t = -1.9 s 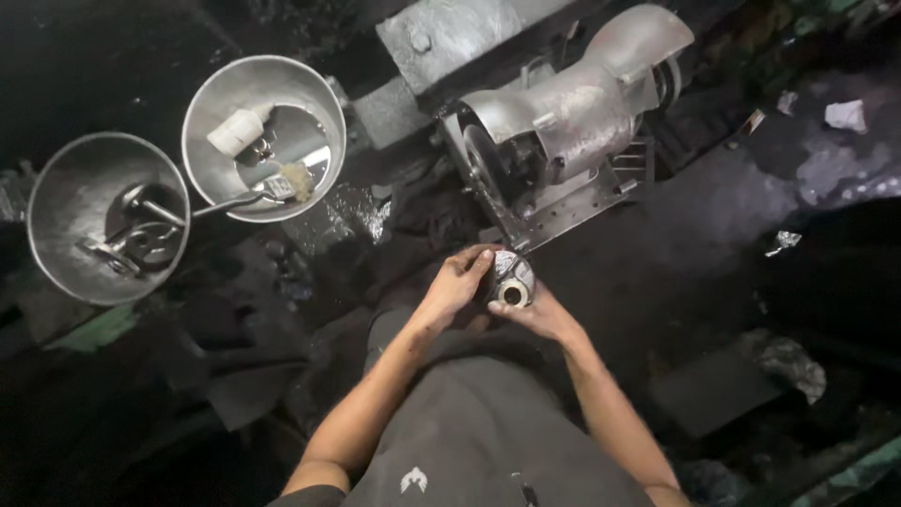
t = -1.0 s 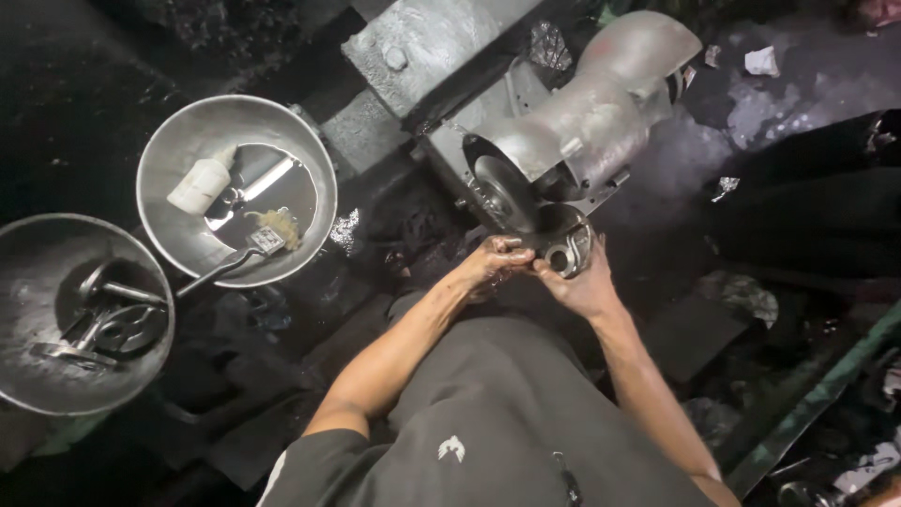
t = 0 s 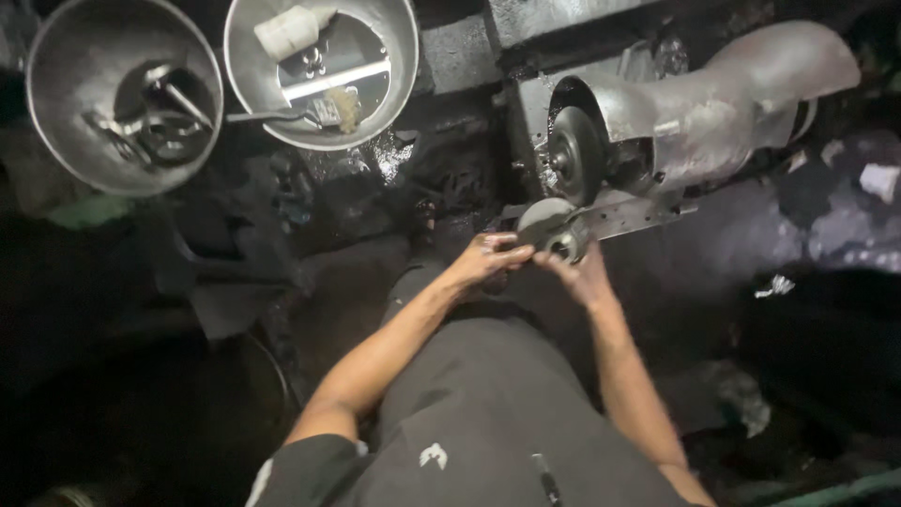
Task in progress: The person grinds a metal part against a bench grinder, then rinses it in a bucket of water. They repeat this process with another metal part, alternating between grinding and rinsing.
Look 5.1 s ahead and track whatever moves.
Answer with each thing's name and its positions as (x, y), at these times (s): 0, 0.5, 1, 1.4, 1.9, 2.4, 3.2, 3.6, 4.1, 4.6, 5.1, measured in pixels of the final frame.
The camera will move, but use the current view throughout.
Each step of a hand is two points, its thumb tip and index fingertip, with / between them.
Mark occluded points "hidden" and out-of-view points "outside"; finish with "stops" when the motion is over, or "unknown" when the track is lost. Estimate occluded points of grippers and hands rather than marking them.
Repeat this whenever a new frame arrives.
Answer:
round metal crank disc with shaft: (552, 231) (556, 246) (573, 240) (566, 233) (540, 209) (527, 225) (547, 212) (525, 211) (528, 207) (549, 222) (577, 257)
left hand: (526, 252)/(528, 246) (525, 246)/(537, 247) (562, 241)/(562, 244) (548, 238)/(557, 232) (520, 224)/(535, 209) (496, 250)/(525, 203) (542, 220)/(543, 216) (499, 237)/(520, 204) (519, 213)/(529, 195) (538, 223)/(537, 223) (543, 265)/(561, 247)
right hand: (541, 257)/(548, 231) (563, 269)/(540, 248) (586, 253)/(568, 236) (575, 244)/(562, 230) (542, 226)/(521, 217) (534, 264)/(508, 227) (558, 229)/(538, 217) (516, 238)/(501, 227) (538, 224)/(509, 212) (560, 229)/(535, 215) (554, 275)/(551, 257)

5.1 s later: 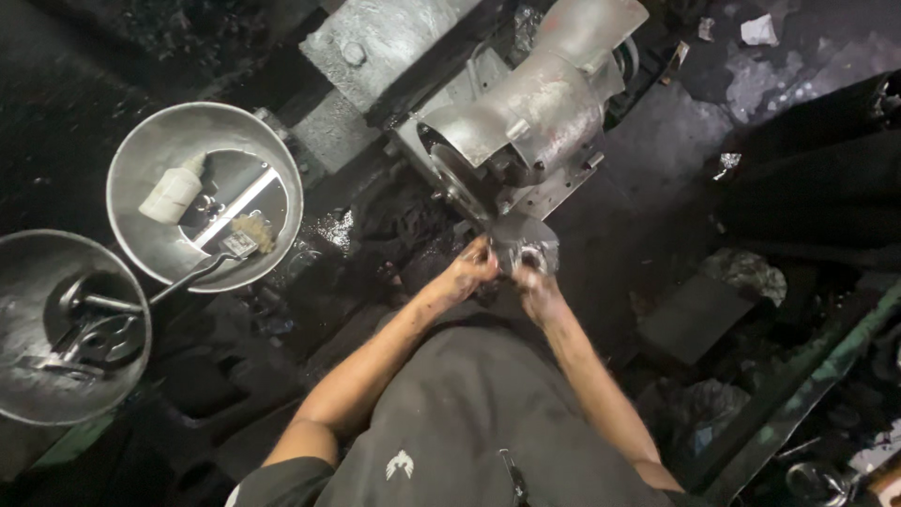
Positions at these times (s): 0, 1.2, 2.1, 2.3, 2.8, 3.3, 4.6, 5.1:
round metal crank disc with shaft: (522, 245) (491, 231) (466, 242) (449, 228) (484, 240) (506, 269) (511, 272) (495, 245)
left hand: (497, 267)/(505, 243) (474, 241)/(486, 242) (453, 269)/(461, 254) (447, 244)/(449, 239) (467, 258)/(473, 251) (478, 288)/(489, 273) (472, 291)/(491, 258) (469, 253)/(480, 252)
right hand: (511, 271)/(503, 255) (497, 242)/(470, 242) (466, 262)/(453, 256) (454, 239)/(441, 241) (479, 253)/(468, 251) (491, 296)/(492, 266) (491, 293)/(487, 274) (480, 264)/(470, 257)

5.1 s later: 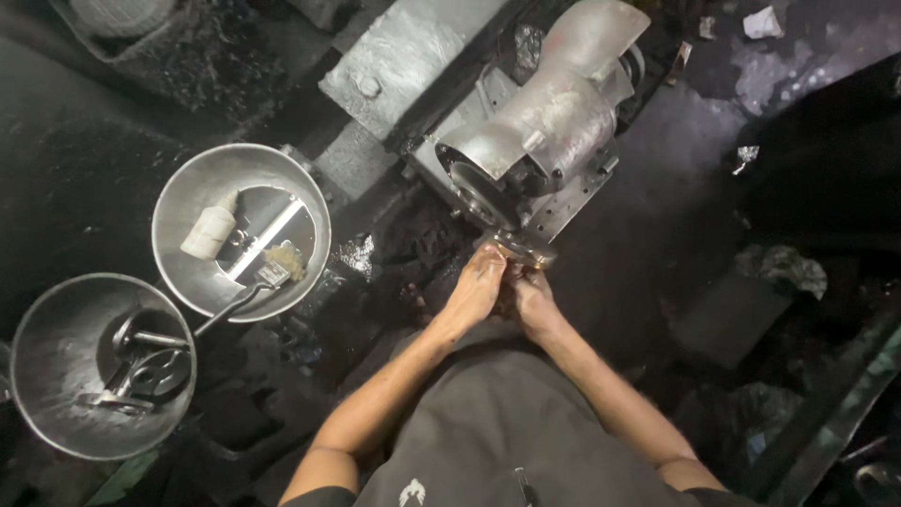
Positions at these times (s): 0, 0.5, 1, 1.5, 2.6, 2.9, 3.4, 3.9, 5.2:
round metal crank disc with shaft: (522, 249) (512, 243) (566, 260) (532, 253) (540, 274) (536, 280) (514, 250) (527, 259) (514, 237)
left hand: (499, 258)/(509, 257) (491, 249)/(505, 245) (537, 272)/(550, 252) (508, 260)/(514, 256) (501, 267)/(509, 269) (497, 287)/(511, 266) (487, 249)/(495, 264) (504, 271)/(509, 260) (482, 242)/(478, 241)
right hand: (510, 270)/(499, 263) (500, 260)/(503, 244) (548, 280)/(556, 255) (537, 273)/(527, 231) (508, 278)/(512, 253) (514, 301)/(512, 280) (503, 268)/(494, 254) (511, 281)/(502, 261) (517, 250)/(516, 247)

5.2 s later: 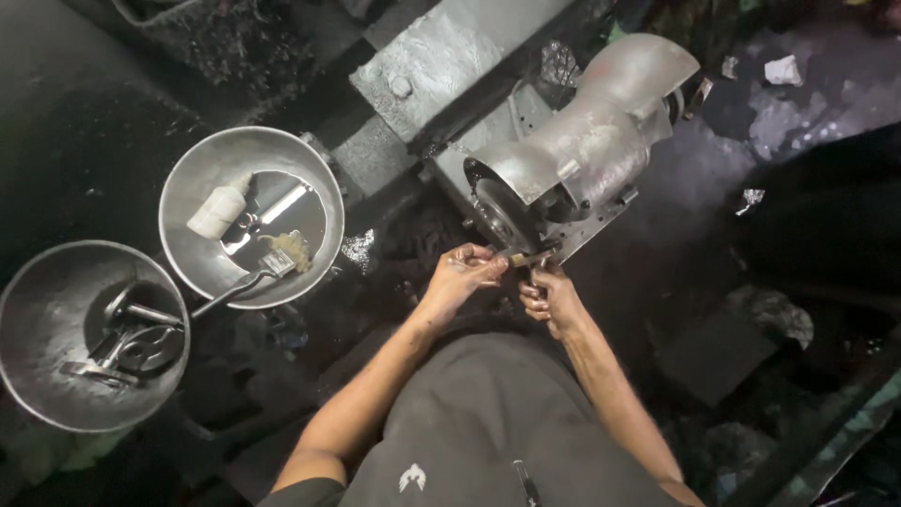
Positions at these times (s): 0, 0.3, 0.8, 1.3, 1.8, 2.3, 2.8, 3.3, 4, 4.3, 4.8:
round metal crank disc with shaft: (531, 258) (535, 260) (531, 268) (527, 263) (538, 313) (562, 264) (553, 266) (538, 301) (540, 275) (534, 269) (563, 305)
left hand: (500, 260)/(495, 258) (504, 270)/(497, 262) (506, 281)/(505, 282) (501, 272)/(497, 279) (505, 347)/(524, 284) (521, 270)/(535, 269) (515, 268)/(526, 266) (500, 306)/(511, 296) (527, 281)/(526, 276) (512, 275)/(510, 272) (531, 326)/(549, 286)
right hand: (532, 271)/(531, 267) (540, 278)/(536, 279) (537, 289)/(532, 298) (536, 275)/(516, 292) (532, 340)/(538, 300) (550, 299)/(571, 247) (553, 295)/(561, 243) (546, 326)/(537, 272) (578, 274)/(529, 267) (571, 265)/(524, 258) (617, 302)/(575, 280)

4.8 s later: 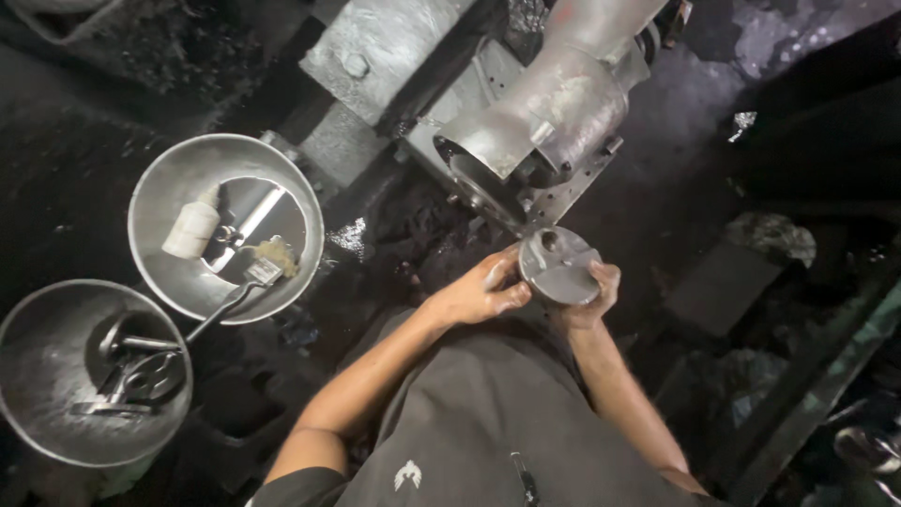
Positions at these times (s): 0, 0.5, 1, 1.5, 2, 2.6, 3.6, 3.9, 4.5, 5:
round metal crank disc with shaft: (559, 266) (528, 238) (544, 269) (531, 233) (565, 248) (529, 257) (539, 256) (522, 253) (516, 238) (524, 259)
left hand: (529, 293)/(542, 250) (510, 241)/(517, 248) (514, 268)/(524, 250) (499, 235)/(505, 245) (516, 261)/(525, 264) (505, 271)/(516, 251) (514, 278)/(523, 270) (502, 278)/(511, 275) (497, 252)/(499, 259) (497, 283)/(513, 268)
right hand: (613, 254)/(568, 238) (567, 230)/(526, 221) (565, 286)/(542, 247) (523, 257)/(536, 204) (558, 275)/(570, 234) (559, 253)/(526, 245) (588, 236)/(535, 240) (578, 224)/(524, 227) (558, 220)/(502, 237) (572, 251)/(533, 241)

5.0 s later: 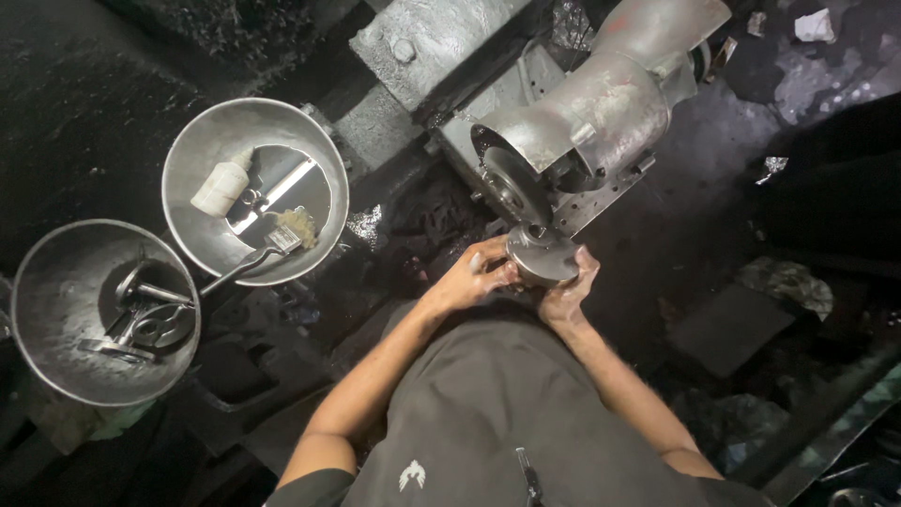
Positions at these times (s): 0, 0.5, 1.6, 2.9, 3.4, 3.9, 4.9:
round metal crank disc with shaft: (543, 253) (541, 236) (522, 240) (515, 252) (504, 239) (536, 237) (503, 240)
left hand: (516, 269)/(533, 260) (522, 246)/(531, 244) (491, 252)/(511, 252) (495, 276)/(492, 246) (493, 262)/(491, 243) (525, 249)/(510, 250) (499, 252)/(495, 245)
right hand: (591, 254)/(554, 240) (599, 222)/(530, 225) (546, 243)/(528, 259) (538, 253)/(523, 272) (526, 243)/(516, 265) (550, 244)/(537, 259) (527, 243)/(508, 270)

